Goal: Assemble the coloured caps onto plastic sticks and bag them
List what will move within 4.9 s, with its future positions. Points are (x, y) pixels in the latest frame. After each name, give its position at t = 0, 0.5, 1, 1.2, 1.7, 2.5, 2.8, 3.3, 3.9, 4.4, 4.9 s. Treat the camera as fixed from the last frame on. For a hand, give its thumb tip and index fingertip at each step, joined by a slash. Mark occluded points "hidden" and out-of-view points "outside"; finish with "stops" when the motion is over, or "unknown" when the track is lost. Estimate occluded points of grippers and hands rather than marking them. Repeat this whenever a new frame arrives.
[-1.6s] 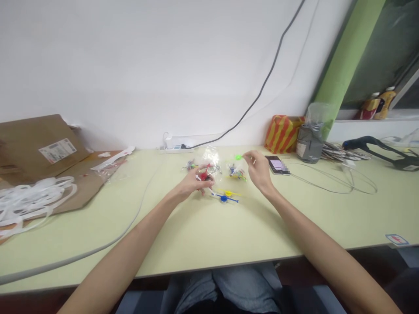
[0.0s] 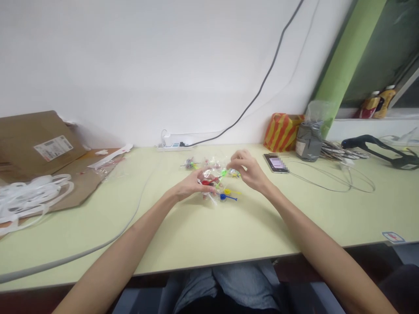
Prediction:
clear plastic zip bag: (212, 181) (213, 184) (205, 162) (206, 163) (206, 166) (209, 168) (210, 168) (211, 171) (206, 165) (210, 170) (210, 170)
red capped plastic stick: (207, 182) (208, 184) (199, 168) (200, 172) (201, 175) hidden hidden hidden hidden hidden hidden
green capped plastic stick: (224, 174) (217, 182) (212, 170) (210, 165) (210, 170) (211, 172) (210, 172) hidden hidden hidden hidden
yellow capped plastic stick: (227, 192) (227, 192) (227, 192) (227, 193) (242, 152) (228, 161) (221, 165) (213, 175) (203, 170) (202, 168) (202, 167)
left hand: (218, 190)/(220, 168) (217, 190)/(221, 169) (210, 172)/(207, 161) (211, 174)/(205, 160) (213, 180)/(212, 167) (211, 180)/(212, 164) (209, 179)/(212, 164) (211, 181)/(216, 167) (212, 178)/(210, 162) (211, 181)/(217, 168) (205, 179)/(215, 164)
right hand: (233, 164)/(227, 171) (227, 166)/(226, 169) (225, 184)/(225, 166) (225, 189)/(227, 190) (245, 152)/(245, 154) (233, 161)/(229, 164) (232, 165)/(223, 169) (222, 172)/(219, 173) (227, 168)/(227, 156) (229, 164)/(229, 158) (241, 157)/(237, 155)

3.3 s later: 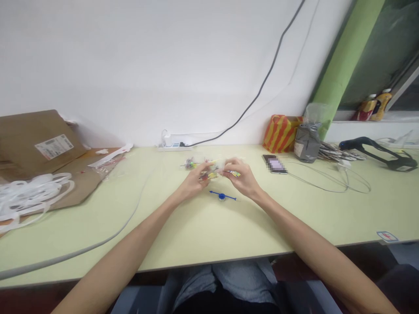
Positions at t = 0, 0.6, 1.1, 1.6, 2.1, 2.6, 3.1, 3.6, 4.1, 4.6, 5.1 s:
clear plastic zip bag: (211, 171) (205, 164) (209, 169) (209, 170) (202, 163) (211, 176) (215, 194) (211, 176) (215, 187) (215, 189) (211, 193)
yellow capped plastic stick: (213, 174) (203, 170) (202, 168) (202, 166) (201, 164) (209, 178) (212, 190) (209, 177) hidden hidden hidden
blue capped plastic stick: (222, 195) (222, 195) (222, 195) (222, 195) (224, 193) (234, 157) (217, 179) (206, 169) hidden hidden hidden
left hand: (211, 181)/(215, 166) (212, 177)/(209, 162) (210, 181)/(216, 167) (205, 178)/(215, 164) (212, 176)/(205, 160) (215, 192)/(218, 180) (214, 202)/(226, 182) (214, 190)/(219, 175) (216, 182)/(222, 174) (209, 169)/(213, 166) (207, 168)/(203, 173)
right hand: (222, 171)/(219, 172) (226, 168)/(226, 156) (229, 164)/(228, 158) (240, 157)/(236, 155) (226, 193)/(230, 195) (240, 157)/(234, 157) (226, 170)/(223, 171) (237, 154)/(231, 150) (223, 168)/(225, 172) (227, 167)/(223, 165) (228, 167)/(225, 176)

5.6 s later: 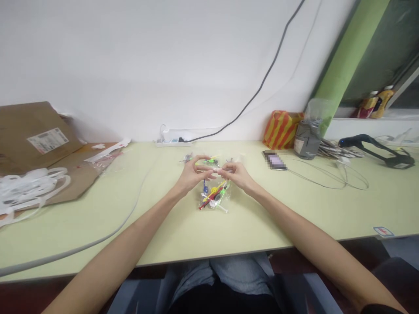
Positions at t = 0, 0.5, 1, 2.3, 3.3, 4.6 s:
clear plastic zip bag: (214, 192) (214, 196) (215, 195) (213, 191) hidden (249, 164)
left hand: (216, 172)/(212, 161) (217, 174)/(216, 178) (217, 173)/(215, 178) (210, 173)/(208, 177) (207, 166)/(209, 170) (191, 183)/(193, 183)

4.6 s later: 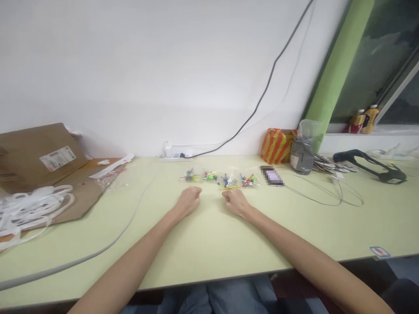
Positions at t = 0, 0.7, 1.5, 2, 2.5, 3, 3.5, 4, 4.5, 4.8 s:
clear plastic zip bag: (191, 175) (191, 175) (191, 175) (191, 175) (191, 175) (191, 175) (191, 175) (191, 175) (193, 176) (193, 196)
left hand: (193, 200)/(195, 200) (193, 206)/(200, 208) (194, 203)/(202, 203) (199, 200)/(202, 204) (208, 204)/(209, 191) (209, 205)/(209, 191) (208, 203)/(209, 192) (205, 201)/(209, 192) (192, 187)/(197, 174) (192, 183)/(196, 182)
right hand: (232, 204)/(230, 203) (232, 210)/(231, 204) (236, 199)/(230, 198) (233, 201)/(228, 205) (223, 199)/(214, 196) (219, 200)/(212, 193) (219, 200)/(213, 193) (219, 201)/(213, 193) (219, 201)/(213, 193) (221, 201)/(214, 197)

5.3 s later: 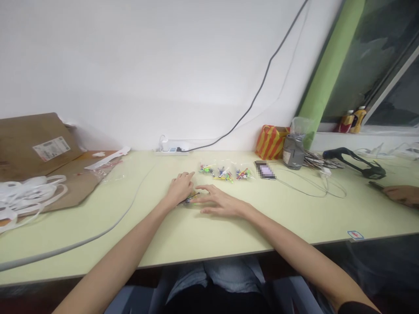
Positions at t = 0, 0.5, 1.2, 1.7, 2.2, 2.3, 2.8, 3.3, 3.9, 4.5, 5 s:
clear plastic zip bag: (192, 197) (212, 187) (214, 192) (217, 192) (218, 193) (218, 193) (225, 182) (260, 159) (199, 166) (206, 167) (181, 169)
left hand: (190, 181)/(194, 174) (196, 182)/(199, 181) (206, 190)/(205, 188) (210, 194)/(210, 186) (212, 193)/(212, 184) (211, 193)/(212, 183) (208, 192)/(213, 185) (210, 188)/(213, 186) (206, 172)/(210, 173) (205, 175)/(204, 168) (178, 177)/(174, 162)
right hand: (203, 212)/(193, 203) (221, 182)/(225, 191) (223, 187)/(226, 192) (223, 187)/(223, 190) (223, 189)/(227, 195) (225, 189)/(229, 194) (232, 168)/(234, 174) (265, 151)/(266, 159) (226, 170)/(229, 170) (224, 175)/(227, 167) (223, 180)/(221, 171)

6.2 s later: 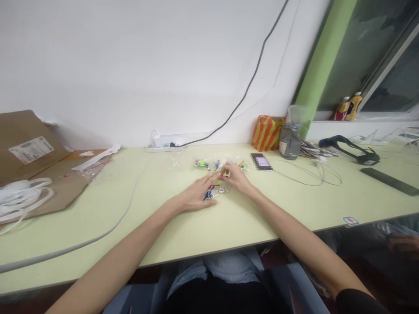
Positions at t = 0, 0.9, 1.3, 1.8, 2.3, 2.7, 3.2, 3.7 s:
black capped plastic stick: (227, 173) (229, 170) (234, 170) (232, 171) (228, 176) (212, 185) (206, 180) (211, 180)
bunch of coloured capped sticks: (211, 191) (213, 186) (199, 178) (194, 182) (179, 175) stops
left hand: (218, 203)/(222, 176) (221, 194)/(228, 186) (207, 186)/(210, 178) (226, 206)/(235, 195) (197, 181)/(199, 174) (217, 182)/(218, 179) (213, 183)/(209, 175) (213, 184)/(211, 185)
right hand: (218, 177)/(221, 176) (231, 158)/(234, 163) (230, 158)/(232, 162) (231, 158)/(231, 162) (225, 164)/(226, 160) (212, 174)/(214, 170) (208, 179)/(208, 175) (211, 176)/(213, 178)

